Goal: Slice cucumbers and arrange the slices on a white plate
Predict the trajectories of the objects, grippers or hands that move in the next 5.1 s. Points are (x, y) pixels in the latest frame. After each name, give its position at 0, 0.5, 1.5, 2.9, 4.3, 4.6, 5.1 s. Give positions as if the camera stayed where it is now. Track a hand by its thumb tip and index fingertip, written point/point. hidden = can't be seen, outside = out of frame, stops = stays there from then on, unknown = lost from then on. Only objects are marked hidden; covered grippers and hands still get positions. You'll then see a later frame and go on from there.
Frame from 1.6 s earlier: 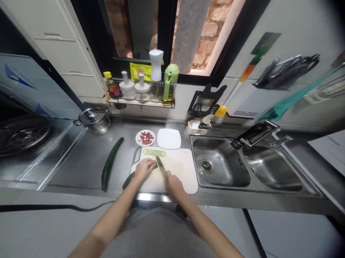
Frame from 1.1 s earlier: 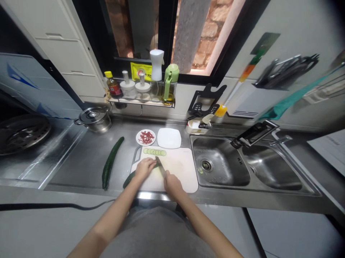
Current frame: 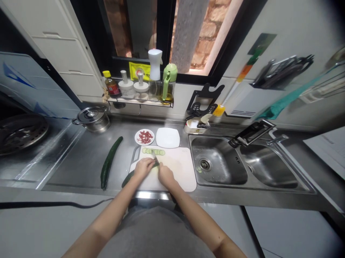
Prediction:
right hand: (162, 170)/(159, 166) (165, 177)/(162, 174) stops

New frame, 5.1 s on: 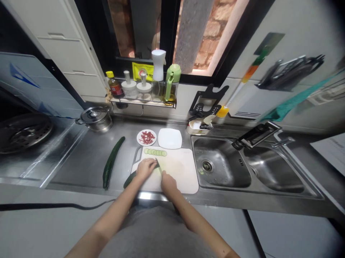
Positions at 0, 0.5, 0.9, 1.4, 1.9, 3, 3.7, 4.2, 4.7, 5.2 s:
kitchen knife: (160, 168) (158, 165) (160, 171) (163, 176) (172, 168) (180, 176) (180, 175) (184, 168) (182, 166) (186, 165)
cut cucumber: (139, 173) (139, 172) (139, 172) (139, 173) (139, 172) (138, 173) (138, 173) (142, 170) (136, 165) (124, 160)
left hand: (156, 163)/(157, 163) (156, 163)/(157, 163) (156, 163)/(157, 163) (156, 163)/(157, 163) (154, 158)/(155, 157) (166, 155)/(167, 155) (165, 150)/(165, 152) (152, 166)/(149, 159) (141, 167)/(139, 159) (132, 156)/(126, 153)
right hand: (165, 179)/(163, 176) (164, 175)/(161, 171) (167, 182)/(163, 178) (169, 186)/(166, 182) (182, 177)/(177, 169) (191, 182)/(186, 173) (191, 183)/(185, 174) (191, 176)/(188, 173) (188, 174)/(185, 174) (189, 175)/(186, 178)

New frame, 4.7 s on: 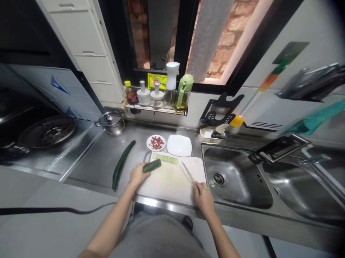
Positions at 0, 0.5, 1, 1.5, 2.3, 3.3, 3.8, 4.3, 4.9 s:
kitchen knife: (190, 176) (195, 175) (194, 176) (194, 179) (194, 180) (175, 185) (174, 183) (174, 182) (171, 179)
cut cucumber: (144, 170) (133, 164) stops
cucumber slice: (175, 161) (175, 161) (175, 161) (175, 161) (176, 161) (163, 173) stops
left hand: (149, 172)/(147, 164) (141, 161)/(135, 157) (141, 162)/(134, 157) (171, 162)/(172, 158) (174, 159)/(175, 159) (159, 171)/(159, 172) stops
right hand: (197, 185)/(193, 185) (198, 186)/(195, 189) (197, 186)/(194, 190) (198, 188)/(195, 192) (197, 189)/(194, 193) (184, 195)/(181, 193) (183, 193)/(180, 192) (185, 193)/(180, 191) (180, 187)/(177, 187)

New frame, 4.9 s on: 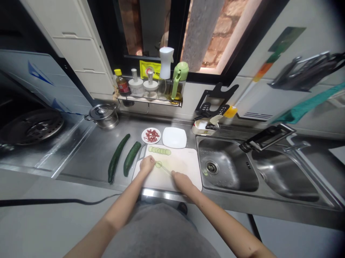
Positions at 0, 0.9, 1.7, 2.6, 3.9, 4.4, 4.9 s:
kitchen knife: (167, 170) (167, 170) (168, 171) (165, 168) (182, 173) (182, 169) (183, 169)
cucumber slice: (158, 164) (159, 164) (159, 164) (159, 164) (159, 164) (153, 157) (151, 155)
left hand: (155, 162)/(153, 162) (155, 161)/(153, 162) (155, 161)/(153, 162) (155, 161)/(154, 162) (157, 164)/(158, 162) (150, 156)/(151, 156) (147, 155)/(149, 154)
right hand: (176, 177)/(173, 176) (177, 179)/(173, 177) (178, 180)/(175, 179) (173, 175)/(171, 175) (188, 181)/(186, 181) (187, 178)/(186, 178) (188, 178)/(187, 178)

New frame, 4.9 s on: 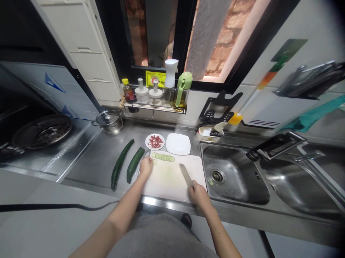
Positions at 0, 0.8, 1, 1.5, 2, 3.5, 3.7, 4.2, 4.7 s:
kitchen knife: (187, 177) (187, 178) (186, 178) (187, 178) (187, 178) (176, 184) (176, 184) (175, 183) (172, 179)
cucumber slice: (172, 159) (172, 159) (172, 159) (172, 159) (170, 162) (164, 172) stops
left hand: (151, 161)/(152, 161) (163, 159)/(163, 158) (169, 159)/(170, 157) (171, 159)/(172, 158) (167, 161)/(169, 160) (158, 169)/(159, 168) stops
right hand: (192, 187)/(191, 187) (191, 188)/(190, 187) (191, 188)/(190, 187) (192, 189)/(190, 187) (192, 189)/(190, 187) (185, 193)/(182, 192) (185, 193)/(182, 192) (185, 192)/(181, 191) (182, 189)/(179, 188)

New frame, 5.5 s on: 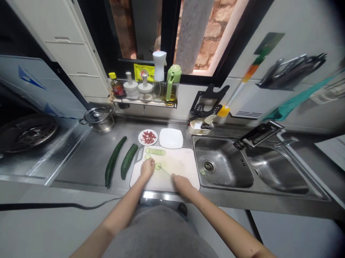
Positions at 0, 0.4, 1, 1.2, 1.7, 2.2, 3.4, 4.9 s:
kitchen knife: (167, 172) (169, 174) (164, 170) (165, 171) (169, 174) (165, 171) (179, 168) (177, 167)
cucumber slice: (158, 166) (158, 166) (157, 166) (158, 166) (158, 166) (158, 166) (159, 166) (148, 159)
left hand: (153, 164)/(154, 162) (153, 164)/(154, 162) (153, 164)/(154, 162) (153, 164)/(154, 162) (153, 164)/(154, 162) (153, 164)/(154, 162) (155, 166)/(156, 164) (145, 159)/(145, 157)
right hand: (177, 181)/(173, 179) (178, 182)/(175, 181) (174, 178)/(171, 177) (175, 179)/(171, 178) (178, 183)/(175, 182) (175, 179)/(171, 178) (183, 176)/(183, 174) (182, 176)/(181, 174)

